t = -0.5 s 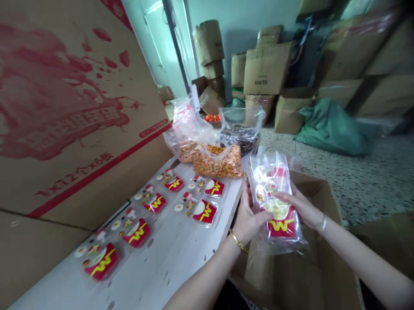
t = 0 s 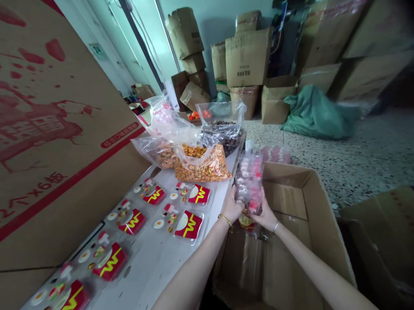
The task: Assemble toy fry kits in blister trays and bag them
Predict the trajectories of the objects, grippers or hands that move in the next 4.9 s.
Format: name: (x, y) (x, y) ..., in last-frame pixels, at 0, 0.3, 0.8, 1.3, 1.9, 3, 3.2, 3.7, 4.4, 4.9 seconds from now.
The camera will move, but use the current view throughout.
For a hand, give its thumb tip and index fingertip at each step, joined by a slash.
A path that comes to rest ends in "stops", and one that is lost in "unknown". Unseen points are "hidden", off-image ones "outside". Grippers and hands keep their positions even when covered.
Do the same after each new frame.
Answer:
stack of bagged toy fry kits: (250, 185) (250, 192) (254, 237) stops
toy fry kit in blister tray: (182, 223) (182, 223) (184, 231) outside outside hidden hidden hidden hidden outside
toy fry kit in blister tray: (192, 194) (192, 194) (192, 194) (177, 244) outside stops
left hand: (245, 205)/(239, 184) (238, 229)/(235, 203) (201, 257)/(200, 252) outside unknown

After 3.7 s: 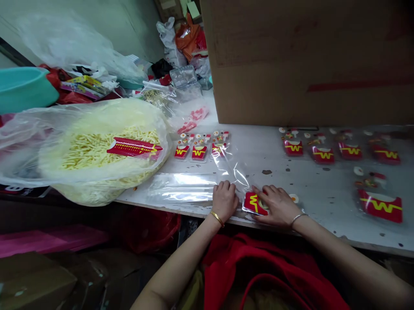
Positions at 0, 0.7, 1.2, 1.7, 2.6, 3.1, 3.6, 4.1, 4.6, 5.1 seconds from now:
toy fry kit in blister tray: (267, 203) (282, 203) (279, 200) (262, 213) outside outside outside outside outside outside
toy fry kit in blister tray: (377, 196) (377, 196) (377, 196) (377, 196) (390, 187) (353, 188) (310, 202) (266, 199) (268, 204) (269, 204)
clear plastic bag: (231, 171) (231, 191) (241, 204) (257, 219) outside outside outside outside outside outside
clear plastic bag: hidden hidden hidden hidden hidden hidden (194, 186) (185, 188) (220, 180) (230, 179)
left hand: (237, 196)/(237, 193) (267, 208)/(267, 200) (265, 200)/(264, 199) (294, 190)/(289, 189) (378, 213)/(390, 198) (351, 210)/(356, 205) (252, 197)/(251, 188) (214, 187)/(214, 190) (243, 192)/(242, 193) (248, 199)/(252, 187)
right hand: (255, 215)/(252, 187) (269, 216)/(269, 182) (308, 202)/(305, 194) (290, 195)/(287, 196) outside outside (300, 217)/(293, 186) (256, 215)/(250, 184) (260, 226)/(250, 189) (256, 222)/(252, 190)

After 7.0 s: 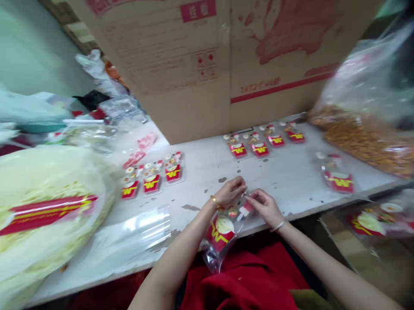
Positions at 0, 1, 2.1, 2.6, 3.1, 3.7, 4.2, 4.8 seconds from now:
toy fry kit in blister tray: (228, 223) (341, 175) hidden (333, 175) stops
toy fry kit in blister tray: (236, 146) (236, 152) (222, 218) (228, 215) (229, 210) (241, 205) (238, 208) (226, 215)
clear plastic bag: (222, 236) (343, 176) hidden (334, 178) stops
clear plastic bag: hidden hidden (148, 230) (172, 205) (188, 201) (205, 233) (218, 237) (212, 240)
left hand: (245, 187)/(242, 190) (244, 167)/(244, 167) (195, 215)/(196, 220) (214, 221)/(211, 203) (205, 220)/(205, 227) (232, 217)/(234, 201) (231, 212)/(229, 206) (231, 203)/(229, 204)
right hand: (246, 196)/(248, 198) (335, 149)/(340, 144) (226, 238)/(206, 208) (226, 241)/(215, 206) (222, 225)/(217, 197) (242, 219)/(242, 183) (257, 196)/(257, 188) (251, 196)/(245, 193)

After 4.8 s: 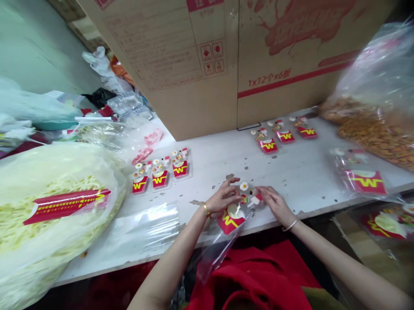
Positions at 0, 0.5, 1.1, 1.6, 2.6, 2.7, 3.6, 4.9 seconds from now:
toy fry kit in blister tray: (237, 212) (236, 221) (266, 211) (283, 204) (319, 189) stops
toy fry kit in blister tray: (180, 164) (180, 164) (180, 164) (190, 167) (220, 214) (225, 214) (235, 207) (243, 202)
clear plastic bag: (224, 236) (231, 231) (267, 216) (285, 208) (320, 192) stops
clear plastic bag: hidden hidden hidden (146, 230) (157, 225) (167, 219) (196, 195) (224, 219)
left hand: (240, 200)/(239, 200) (253, 186)/(249, 188) (249, 165)/(246, 163) (205, 180)/(200, 169) (187, 215)/(189, 219) (196, 212)/(197, 216) (207, 216)/(206, 220) (244, 197)/(243, 196)
right hand: (261, 193)/(254, 190) (255, 191)/(254, 197) (269, 182)/(268, 177) unknown

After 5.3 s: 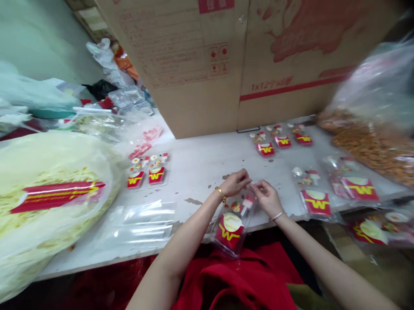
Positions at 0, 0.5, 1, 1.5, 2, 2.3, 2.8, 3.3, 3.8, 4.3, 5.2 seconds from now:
toy fry kit in blister tray: (234, 220) hidden hidden hidden hidden hidden (312, 196) stops
toy fry kit in blister tray: (157, 171) (157, 171) (198, 176) (224, 199) (215, 208) (228, 213) (227, 211) (230, 202) (244, 201) (243, 198) (246, 209)
clear plastic bag: (231, 228) hidden hidden hidden hidden hidden (314, 199) stops
clear plastic bag: hidden hidden (142, 230) (134, 231) (157, 218) (181, 201) (190, 190) (194, 189) (202, 205) (217, 211) (246, 216)
left hand: (250, 180)/(246, 183) (206, 167)/(200, 157) (202, 195)/(201, 181) (173, 223)/(169, 217) (180, 215)/(181, 218) (203, 207)/(203, 210) (209, 212)/(211, 197) (207, 210)/(206, 214) (233, 208)/(231, 200) (231, 202)/(232, 200) (238, 162)/(235, 163)

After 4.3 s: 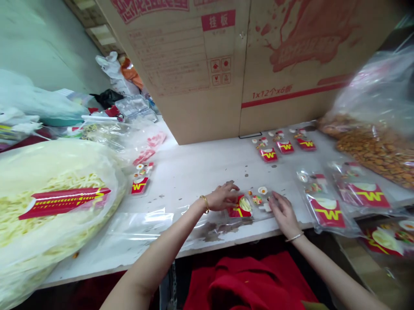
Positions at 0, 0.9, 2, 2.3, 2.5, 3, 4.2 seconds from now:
toy fry kit in blister tray: (250, 204) (255, 215) (306, 193) stops
toy fry kit in blister tray: (266, 150) (266, 150) (239, 203) (230, 215) (225, 213) (228, 222) (233, 210)
clear plastic bag: (223, 217) (255, 222) (306, 195) stops
clear plastic bag: hidden hidden (144, 230) (139, 232) (143, 235) (169, 217) (192, 215)
left hand: (237, 208)/(238, 206) (244, 168)/(241, 169) (230, 222)/(232, 211) (171, 234)/(166, 229) (165, 235)/(164, 237) (197, 220)/(200, 224) (223, 225)/(220, 228)
right hand: (271, 200)/(271, 191) (258, 190)/(256, 184) (260, 218)/(247, 192) (241, 229)/(218, 202) (231, 236)/(211, 209) (229, 242)/(208, 212) (225, 220)/(221, 197)

